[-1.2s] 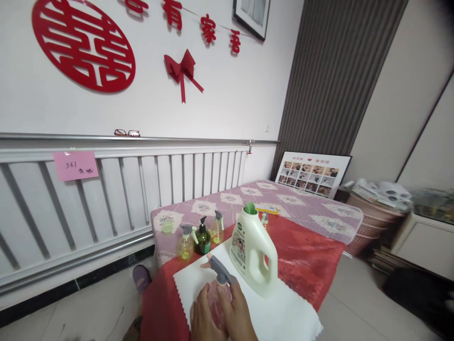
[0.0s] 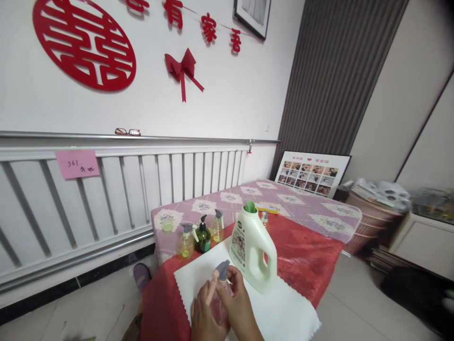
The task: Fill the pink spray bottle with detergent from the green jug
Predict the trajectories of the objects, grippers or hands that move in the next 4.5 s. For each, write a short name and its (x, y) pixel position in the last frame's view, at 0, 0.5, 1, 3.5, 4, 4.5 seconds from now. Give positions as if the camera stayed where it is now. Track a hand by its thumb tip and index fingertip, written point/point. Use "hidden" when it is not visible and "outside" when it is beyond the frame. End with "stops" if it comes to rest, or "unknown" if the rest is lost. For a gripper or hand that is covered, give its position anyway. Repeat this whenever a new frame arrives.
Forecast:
grey and pink spray head: (221, 271) (223, 271) (249, 234) (189, 276) stops
pale green detergent jug: (253, 251) (253, 251) (253, 251) (264, 252) (300, 290) (306, 304)
left hand: (220, 302)/(209, 279) (221, 308)/(208, 282) (220, 314)/(207, 283) unknown
right hand: (218, 278)/(222, 270) (220, 275)/(220, 276) (238, 237)/(241, 234) (274, 247)/(273, 244) (296, 264)/(295, 260) (287, 277)/(295, 279)

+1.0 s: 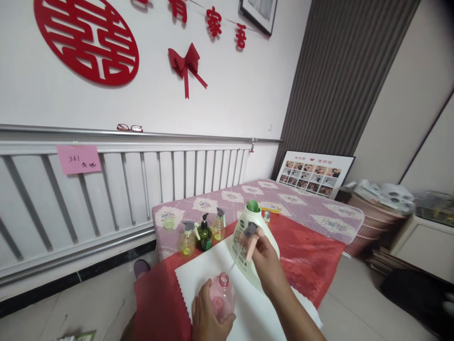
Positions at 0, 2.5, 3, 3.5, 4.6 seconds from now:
grey and pink spray head: (253, 234) (190, 274) stops
pale green detergent jug: (250, 250) (267, 251) (303, 291) (309, 306) (314, 301)
right hand: (242, 237)/(244, 234) (278, 247)/(277, 244) (302, 266)/(300, 261) (293, 278)/(300, 280) (283, 273)/(299, 273)

